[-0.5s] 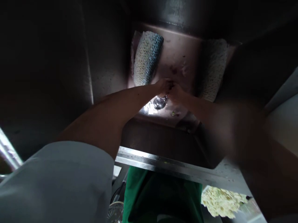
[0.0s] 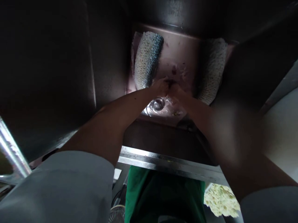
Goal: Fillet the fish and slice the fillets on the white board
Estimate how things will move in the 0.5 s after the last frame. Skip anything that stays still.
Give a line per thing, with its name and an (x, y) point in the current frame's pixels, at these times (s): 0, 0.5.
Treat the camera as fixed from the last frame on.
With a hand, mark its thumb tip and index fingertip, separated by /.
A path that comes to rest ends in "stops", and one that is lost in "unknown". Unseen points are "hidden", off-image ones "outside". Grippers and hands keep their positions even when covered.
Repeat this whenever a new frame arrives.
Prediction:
left hand: (172, 92)/(174, 92) (168, 98)/(170, 98)

